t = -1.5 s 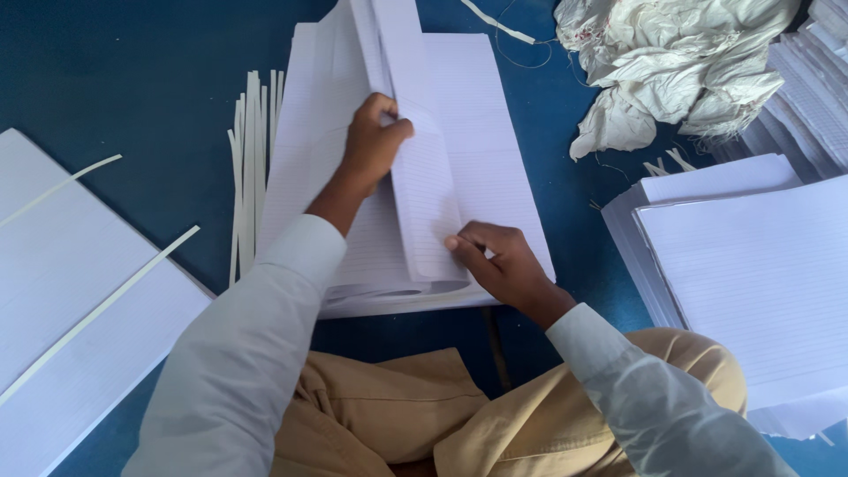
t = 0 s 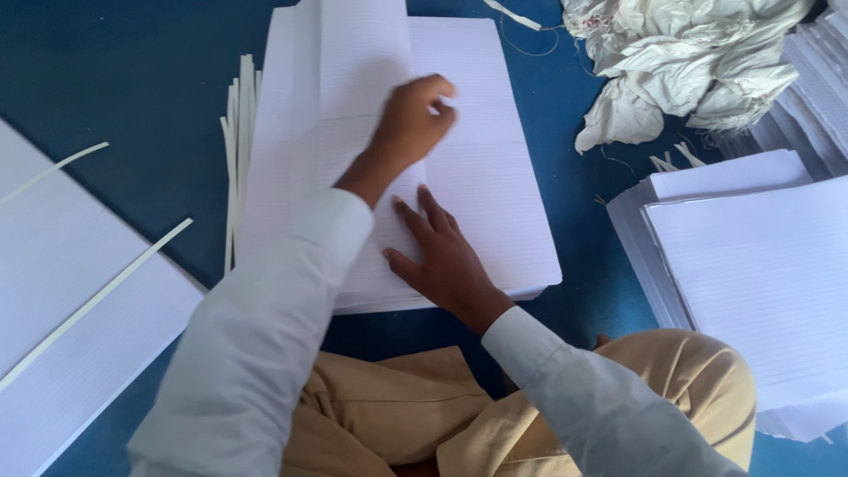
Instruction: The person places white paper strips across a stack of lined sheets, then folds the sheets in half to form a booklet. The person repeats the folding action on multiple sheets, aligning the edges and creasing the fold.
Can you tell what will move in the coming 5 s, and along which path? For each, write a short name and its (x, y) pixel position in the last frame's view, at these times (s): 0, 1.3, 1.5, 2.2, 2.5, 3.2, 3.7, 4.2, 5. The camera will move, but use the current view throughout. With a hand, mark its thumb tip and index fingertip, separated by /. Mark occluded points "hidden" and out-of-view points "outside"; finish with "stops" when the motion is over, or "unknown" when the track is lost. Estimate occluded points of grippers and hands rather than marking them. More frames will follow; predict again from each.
bunch of white lined sheets: (477, 152) (477, 152) (477, 152) (477, 132) (478, 132) (477, 128) (492, 134) (499, 134) (495, 122)
left hand: (452, 110)/(454, 93) (501, 177)/(500, 169) (502, 177)/(501, 168) (500, 177)/(500, 168) (502, 178)/(500, 170) (497, 155)/(499, 159) (484, 122)/(481, 132) (470, 110)/(465, 122) (451, 106)/(455, 128)
right hand: (387, 256)/(400, 197) (533, 237)/(549, 230) (533, 235)/(548, 239) (539, 225)/(539, 242) (548, 251)/(548, 277) (517, 226)/(528, 247) (500, 268)/(514, 283) (513, 277)/(524, 286) (514, 284)/(532, 292)

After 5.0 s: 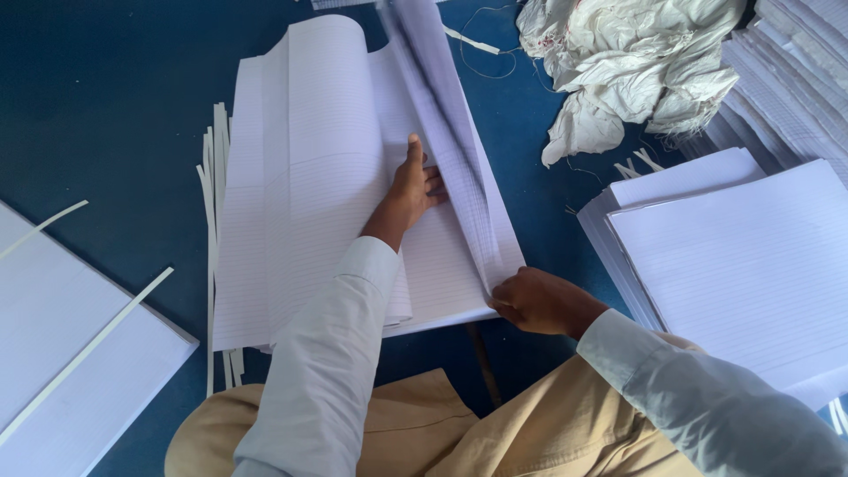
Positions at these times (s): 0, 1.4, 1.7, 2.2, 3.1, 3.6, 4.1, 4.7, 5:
left hand: (414, 137)/(423, 154) (452, 159)/(445, 162) (449, 161)/(450, 172) (448, 162)/(440, 180) (445, 166)/(452, 156) (462, 163)/(461, 163) (457, 165)/(455, 161) (442, 173)/(448, 155) (459, 154)/(452, 154)

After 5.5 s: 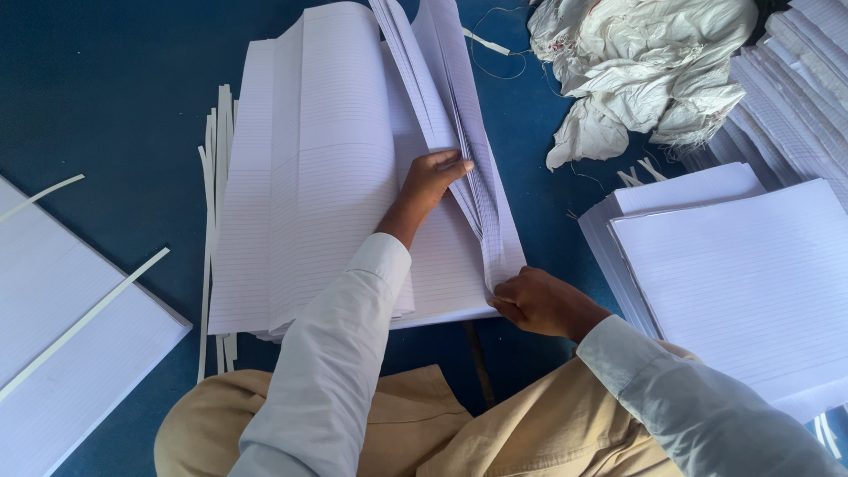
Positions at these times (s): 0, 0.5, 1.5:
left hand: (473, 165)/(463, 153) (457, 168)/(445, 130) (477, 171)/(458, 150)

